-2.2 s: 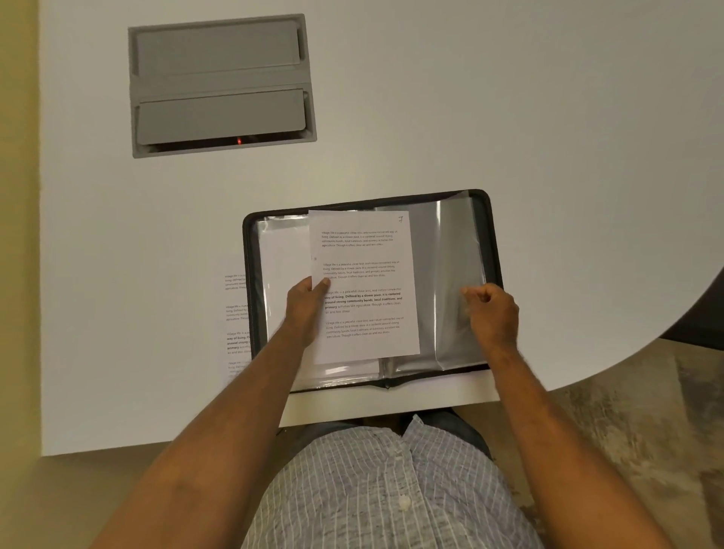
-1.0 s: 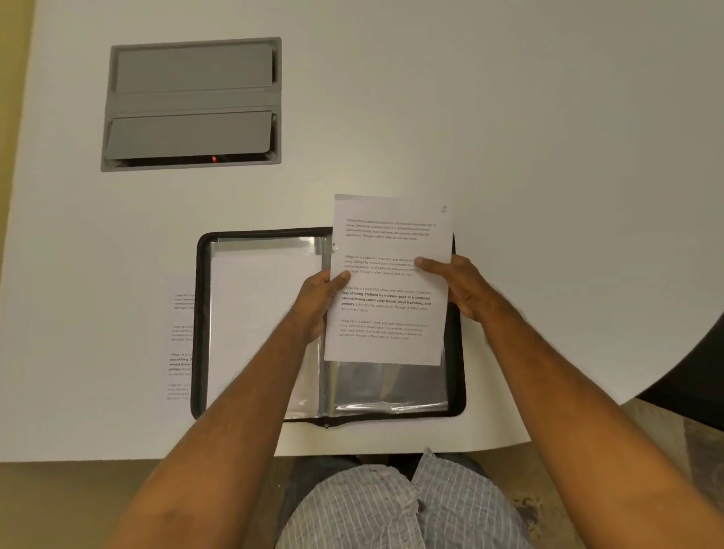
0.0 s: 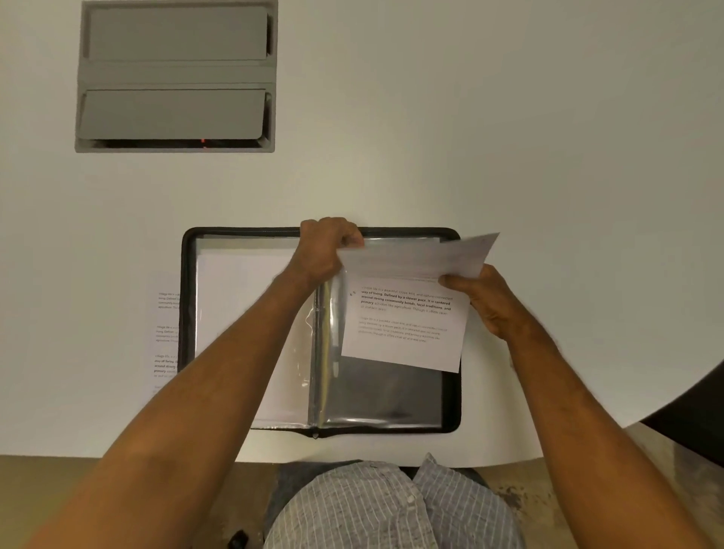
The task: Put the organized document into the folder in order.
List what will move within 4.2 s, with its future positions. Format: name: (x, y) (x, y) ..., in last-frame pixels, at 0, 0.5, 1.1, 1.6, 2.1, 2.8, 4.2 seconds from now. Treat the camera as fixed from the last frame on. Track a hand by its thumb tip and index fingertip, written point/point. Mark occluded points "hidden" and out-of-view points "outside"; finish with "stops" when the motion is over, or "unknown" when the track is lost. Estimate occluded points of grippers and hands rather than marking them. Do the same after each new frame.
printed sheet numbered 7: (407, 294) (419, 284) (462, 175) (435, 140) (412, 152) (413, 158) (403, 157)
left hand: (360, 253)/(355, 255) (358, 241)/(362, 242) (359, 248)/(363, 252) (366, 253)/(372, 253) (366, 244)/(369, 245) (344, 241)/(343, 239) (340, 242)/(341, 243)
right hand: (441, 279)/(440, 263) (446, 289)/(448, 270) (482, 209)/(486, 198) (440, 192)/(456, 173) (431, 197)/(437, 173) (434, 191)/(438, 169) (429, 182)/(431, 160)

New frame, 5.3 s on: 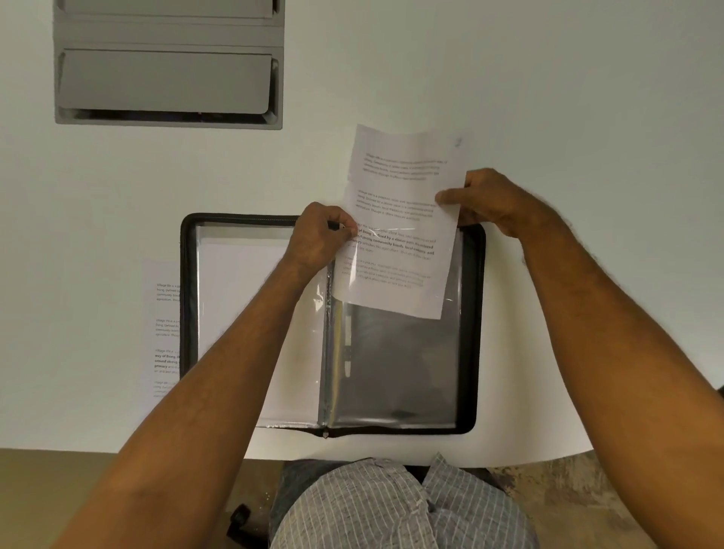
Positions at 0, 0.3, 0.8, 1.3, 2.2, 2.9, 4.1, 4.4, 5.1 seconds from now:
printed sheet numbered 7: (403, 222) (405, 221) (396, 255) (396, 270) (401, 262) (400, 267) (395, 290) (396, 280) (389, 328)
right hand: (438, 198)/(435, 189) (441, 172)/(442, 157) (429, 217)/(427, 203) (430, 195)/(423, 183) (420, 207)/(425, 195) (422, 215)/(418, 205) (402, 227)/(403, 222) (413, 221)/(409, 211) (396, 262)/(401, 261)

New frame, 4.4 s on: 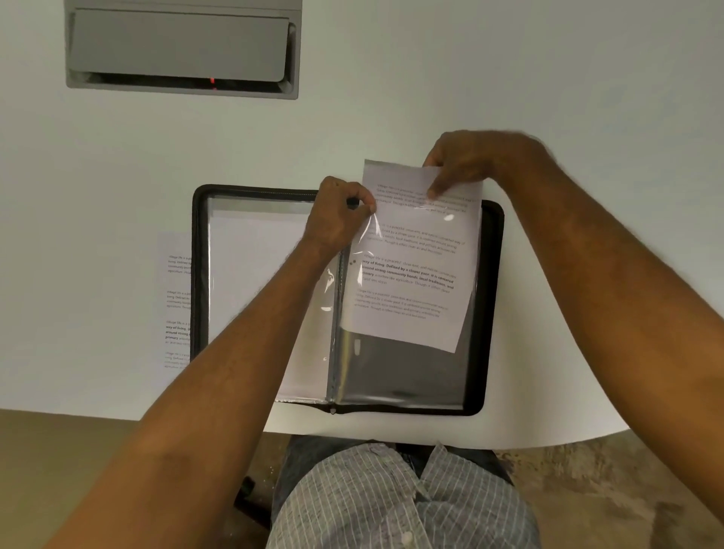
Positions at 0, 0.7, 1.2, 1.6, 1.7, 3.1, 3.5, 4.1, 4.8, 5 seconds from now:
printed sheet numbered 7: (413, 256) (403, 306) (402, 316) (257, 322) stops
printed sheet numbered 8: (174, 308) (174, 308) (174, 308) (174, 308) (174, 308) (174, 308) (174, 308) (174, 308) (186, 323) (187, 322)
black folder with clear sleeves: (342, 300) (342, 300) (342, 300) (342, 300) (342, 300) (349, 303) (336, 315) (327, 325) stops
left hand: (370, 209)/(374, 210) (371, 209)/(372, 209) (368, 212)/(373, 213) (363, 211)/(368, 210) (363, 214)/(366, 206) (190, 316)/(195, 310) (163, 310)/(179, 316) (197, 324)/(152, 308) (194, 319)/(149, 304) (192, 318)/(164, 310)
right hand: (431, 199)/(426, 189) (411, 240)/(416, 240) (413, 233)/(421, 235) (438, 238)/(467, 208) (447, 249)/(477, 224) (239, 367)/(257, 321) (162, 375)/(225, 315) (159, 375)/(221, 309) (164, 375)/(221, 309) (164, 374)/(221, 308)

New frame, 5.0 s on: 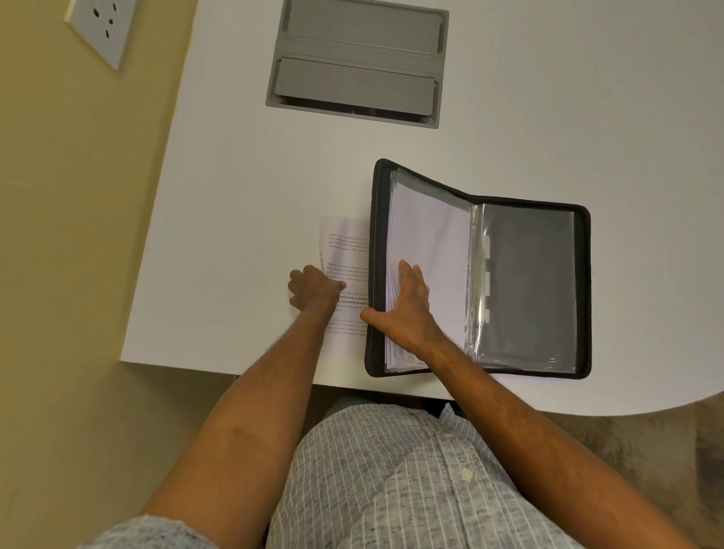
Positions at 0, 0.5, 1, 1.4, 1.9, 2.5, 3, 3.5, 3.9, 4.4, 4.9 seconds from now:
printed sheet numbered 8: (345, 284) (328, 266) (320, 199) (410, 171) (517, 225) (510, 259) (513, 256) (547, 265) (583, 262) (596, 259) (574, 246)
left hand: (345, 283)/(316, 277) (295, 251)/(300, 260) (271, 194)/(279, 196) (357, 183)/(366, 186) (470, 221)/(476, 219) (464, 255)/(471, 258) (470, 254)/(471, 254) (504, 255)/(504, 256) (515, 239)/(507, 214) (509, 238)/(498, 211) (498, 211)/(499, 208)
right hand: (358, 308)/(401, 261) (338, 308)/(388, 265) (335, 307)/(380, 273) (458, 261)/(453, 248) (557, 267)/(550, 266) (536, 324)/(572, 303) (543, 321)/(549, 305) (572, 251)/(576, 249) (621, 252)/(613, 253) (636, 251)/(628, 252) (606, 238)/(602, 233)

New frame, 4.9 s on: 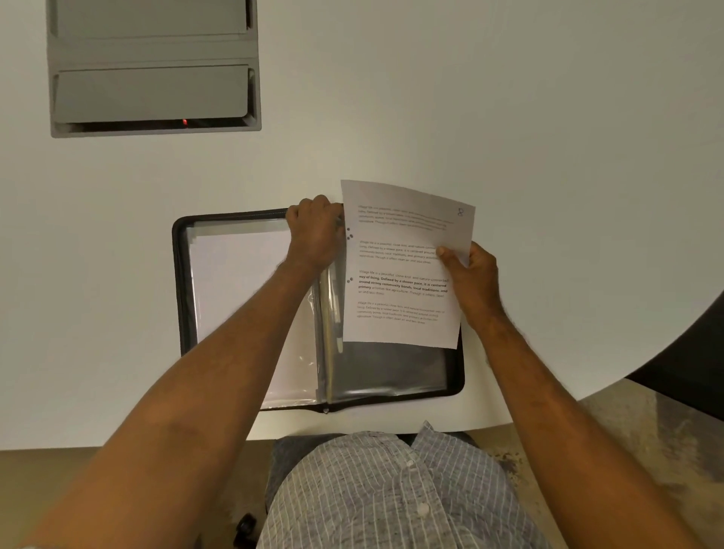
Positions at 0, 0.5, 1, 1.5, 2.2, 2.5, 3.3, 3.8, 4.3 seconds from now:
printed sheet numbered 8: (405, 265) (410, 280) (468, 224) (448, 179) (470, 145) (444, 181) (468, 96) (434, 92) (403, 112)
left hand: (335, 225)/(337, 220) (350, 212)/(348, 218) (350, 210)/(358, 215) (366, 208)/(366, 217) (374, 217)/(371, 216) (369, 210)/(363, 215) (395, 218)/(399, 222) (409, 210)/(412, 214) (409, 202)/(409, 205)
right hand: (443, 248)/(444, 239) (450, 260)/(450, 251) (501, 239)/(504, 230) (469, 208)/(474, 192) (478, 183)/(485, 176) (459, 204)/(464, 195) (463, 159)/(476, 143) (451, 149)/(462, 135) (434, 143)/(437, 129)

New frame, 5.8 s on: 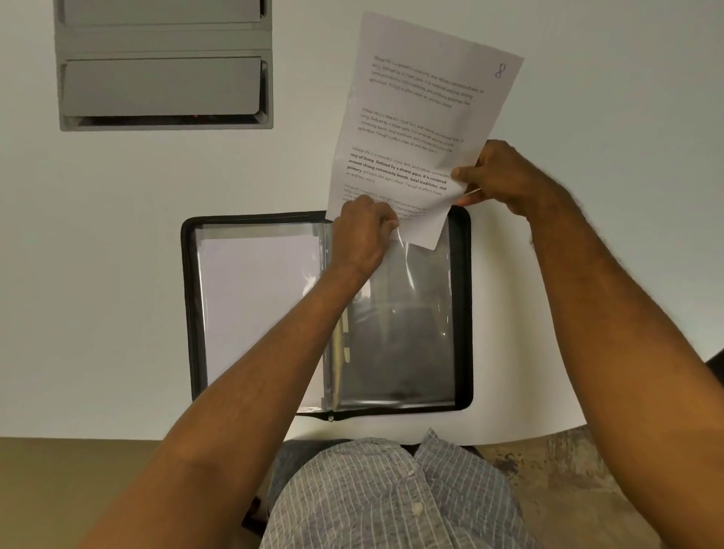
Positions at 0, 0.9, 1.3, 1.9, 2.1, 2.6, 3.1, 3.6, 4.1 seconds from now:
printed sheet numbered 8: (419, 130) (402, 135) (405, 135) (393, 135) (395, 136) (399, 149) (407, 145) (406, 157) (404, 153)
left hand: (393, 219)/(394, 221) (379, 229)/(373, 226) (369, 224)/(360, 221) (362, 226)/(354, 224) (355, 226)/(350, 226) (360, 217)/(358, 222) (346, 209)/(330, 200) (350, 217)/(340, 217) (344, 241)/(344, 236)
right hand: (453, 173)/(452, 158) (440, 163)/(435, 151) (443, 161)/(435, 149) (433, 160)/(426, 148) (427, 164)/(422, 154) (414, 210)/(424, 187) (427, 211)/(429, 189) stops

